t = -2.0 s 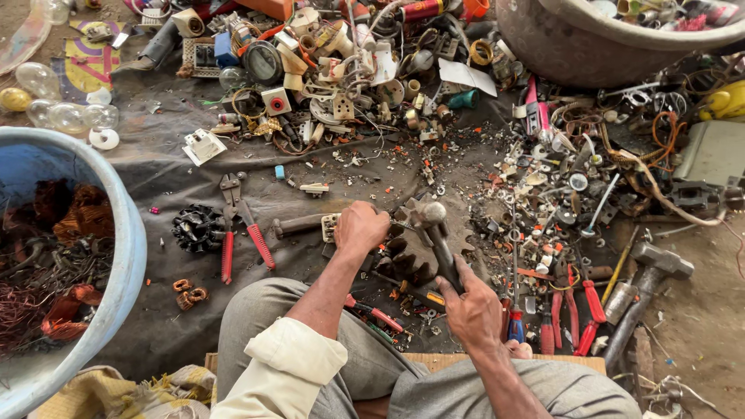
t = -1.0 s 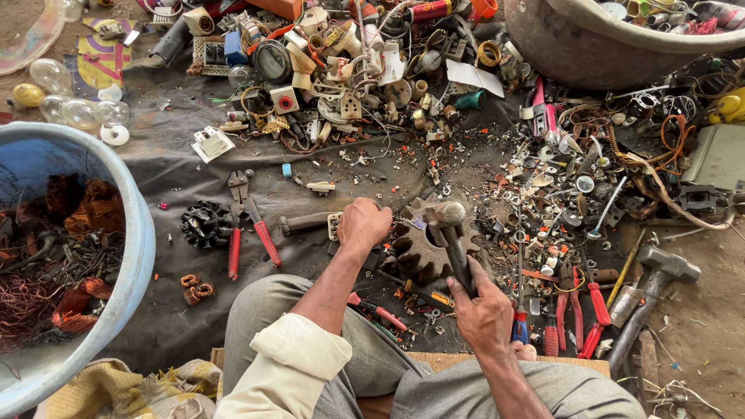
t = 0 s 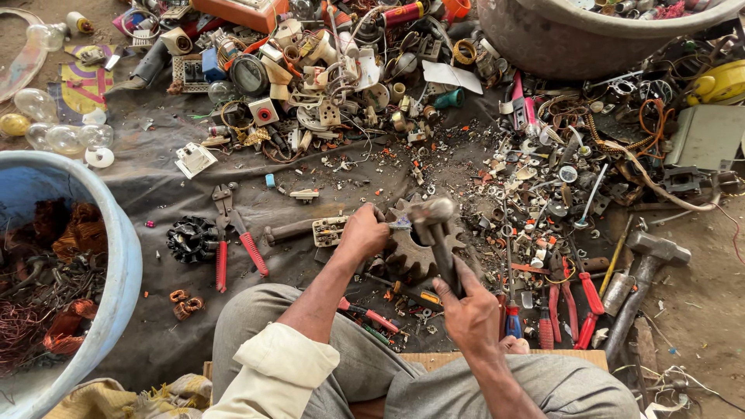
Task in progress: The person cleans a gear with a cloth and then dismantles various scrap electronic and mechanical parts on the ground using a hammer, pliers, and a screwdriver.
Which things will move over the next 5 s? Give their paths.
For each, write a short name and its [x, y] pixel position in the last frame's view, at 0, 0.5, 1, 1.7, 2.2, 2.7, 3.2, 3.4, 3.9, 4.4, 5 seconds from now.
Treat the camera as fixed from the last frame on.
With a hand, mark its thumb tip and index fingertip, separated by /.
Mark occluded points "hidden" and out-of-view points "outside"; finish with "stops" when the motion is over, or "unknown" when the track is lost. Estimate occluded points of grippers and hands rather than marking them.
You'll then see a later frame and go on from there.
small steel hammer with dark handle: [440, 241] [431, 240] [432, 243] [433, 235] [444, 231] [428, 245] [420, 236] [424, 239] [422, 240] [422, 238] [436, 234]
left hand: [382, 226]/[380, 223] [381, 223]/[379, 220] [383, 225]/[381, 220] [380, 228]/[377, 218] [399, 225]/[399, 228] [383, 221]/[385, 222] [382, 222]/[383, 220] [382, 221]/[383, 220] [366, 240]/[364, 234] [384, 227]/[380, 212] [381, 222]/[386, 216]
right hand: [437, 283]/[456, 258] [432, 278]/[452, 253] [432, 280]/[452, 255] [431, 271]/[449, 250] [437, 264]/[454, 242] [430, 280]/[449, 254] [426, 273]/[443, 250] [427, 278]/[445, 252] [423, 274]/[439, 251] [424, 274]/[437, 251] [430, 268]/[446, 247]

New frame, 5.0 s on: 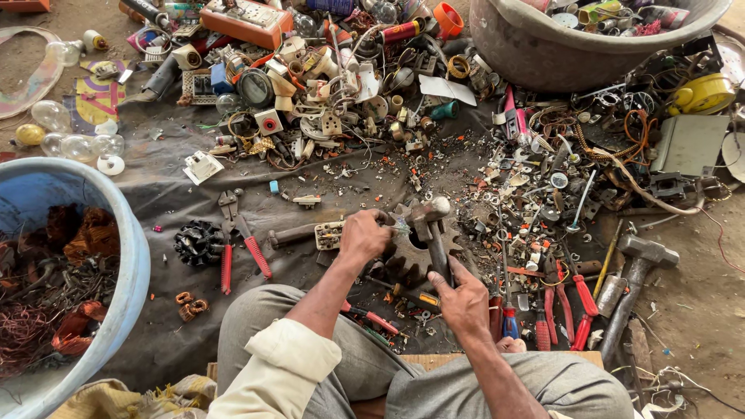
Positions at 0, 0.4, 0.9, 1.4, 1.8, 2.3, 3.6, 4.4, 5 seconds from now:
small steel hammer with dark handle: [435, 240] [446, 244] [441, 261] [434, 252] [434, 252] [434, 258] [423, 242] [423, 243] [428, 248]
small scrap part with wire: [397, 226] [383, 217] [394, 214] [422, 257] [419, 258] [394, 237] [389, 228] stops
left hand: [382, 229]/[387, 224] [375, 212]/[380, 206] [386, 209]/[392, 204] [422, 266]/[430, 244] [405, 264]/[409, 255] [383, 238]/[392, 234] [379, 225]/[377, 229] [372, 226]/[365, 230] [367, 223]/[361, 227]
right hand: [431, 274]/[446, 254] [436, 272]/[442, 257] [423, 281]/[442, 282] [434, 261]/[419, 259] [444, 257]/[443, 249] [435, 260]/[438, 248] [427, 272]/[444, 252] [427, 275]/[441, 257] [429, 279]/[444, 260]

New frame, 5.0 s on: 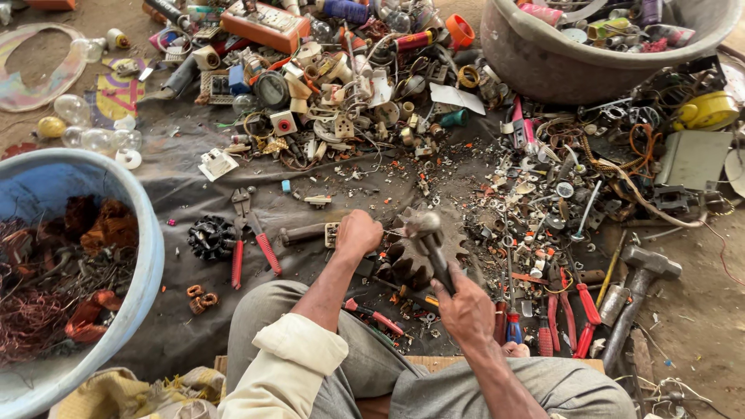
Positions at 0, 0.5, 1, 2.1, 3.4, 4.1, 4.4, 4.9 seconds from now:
small scrap part with wire: [390, 233] [386, 231] [389, 230] [383, 227] [379, 228] [397, 230] [399, 229] [406, 232]
left hand: [374, 225]/[367, 229] [371, 223]/[363, 228] [366, 224]/[360, 227] [357, 216]/[350, 222] [357, 213]/[352, 219] [392, 232]/[397, 227] [385, 231]/[398, 225] [395, 243]/[395, 230]

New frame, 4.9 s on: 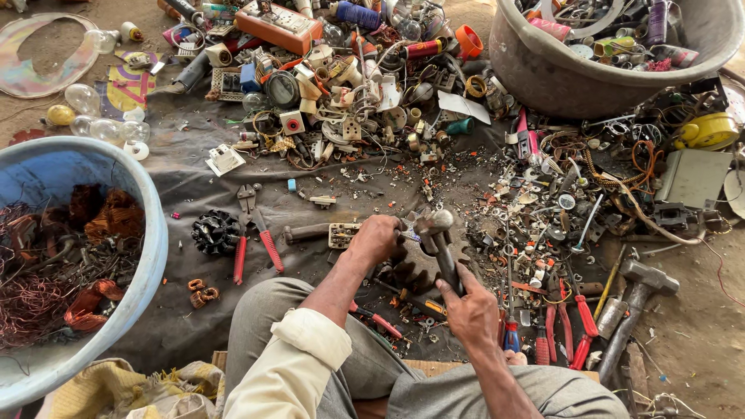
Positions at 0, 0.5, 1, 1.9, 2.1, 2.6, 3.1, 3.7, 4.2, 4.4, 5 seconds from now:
small steel hammer with dark handle: [443, 253] [434, 257] [440, 252] [440, 249] [431, 248] [451, 269] stops
small scrap part with wire: [407, 235] [402, 235] [402, 233] [396, 229] [394, 226] [412, 220] [401, 230] [430, 259] [407, 227] [411, 230] [414, 227]
left hand: [396, 245]/[396, 233] [393, 242]/[393, 232] [381, 233]/[388, 227] [376, 217]/[380, 223] [379, 223]/[382, 225] [407, 210]/[413, 212] [407, 232]/[411, 233] [427, 253]/[433, 233] [410, 222]/[409, 215] [413, 224]/[413, 219] [417, 227]/[419, 225]
right hand: [440, 285]/[457, 266] [436, 286]/[451, 265] [441, 283]/[456, 265] [438, 280]/[457, 259] [435, 280]/[449, 261] [444, 283]/[446, 286] [445, 277]/[461, 263] [452, 261]/[449, 256] [504, 222]/[504, 222] [505, 218]/[506, 216] [508, 218]/[510, 216]

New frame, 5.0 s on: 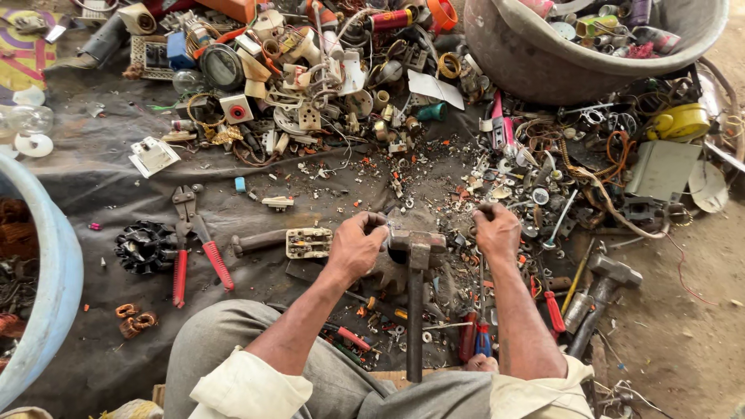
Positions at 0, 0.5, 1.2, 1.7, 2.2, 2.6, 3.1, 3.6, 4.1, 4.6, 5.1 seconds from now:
small scrap part with wire: [381, 228] [383, 228] [381, 229] [383, 229] [395, 254] [407, 276] [409, 277] [403, 286] [399, 279] [399, 272] [401, 273]
left hand: [385, 228]/[386, 225] [387, 229]/[387, 227] [386, 230]/[386, 230] [387, 229]/[386, 230] [424, 251]/[418, 205] [416, 256]/[432, 253] [412, 267]/[427, 261] [413, 290]/[418, 293] [411, 281]/[414, 288] [411, 277]/[412, 286] [409, 274]/[413, 280]
right hand: [477, 212]/[478, 210] [479, 209]/[480, 205] [477, 207]/[480, 202] [475, 208]/[478, 203] [471, 230]/[469, 223] [452, 290]/[449, 278] [420, 306]/[425, 292] [422, 301]/[417, 299] [421, 294]/[416, 289] [417, 290]/[412, 288] [420, 285]/[416, 285]

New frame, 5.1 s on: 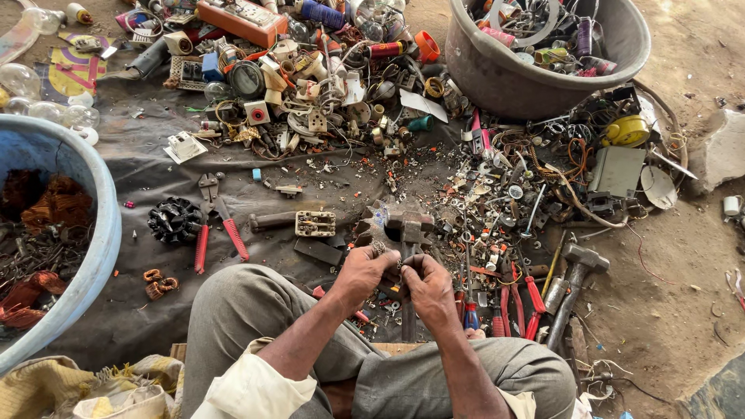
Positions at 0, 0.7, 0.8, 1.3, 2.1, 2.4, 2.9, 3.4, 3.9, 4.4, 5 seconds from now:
small scrap part with wire: [388, 255] [387, 258] [387, 259] [360, 238] [337, 220] [337, 220] [322, 214] [319, 214] [328, 224] stops
pliers with red and black handles: [340, 304] [340, 304] [340, 304] [353, 311] [364, 285] [398, 249] [364, 263] stops
left hand: [394, 254]/[399, 260] [394, 259]/[397, 264] [394, 258]/[397, 263] [366, 244]/[362, 241] [347, 223]/[352, 218] [343, 224]/[348, 218] [332, 219]/[330, 211] [328, 218]/[329, 211] [330, 218]/[337, 213] stops
right hand: [405, 266]/[401, 267] [406, 268]/[402, 266] [406, 268]/[402, 265] [348, 307]/[352, 303] [367, 302]/[366, 302] [386, 292]/[381, 261] [369, 318]/[367, 309] [359, 317]/[358, 308] [361, 316]/[356, 304] [361, 317]/[363, 312] [360, 314]/[354, 299]

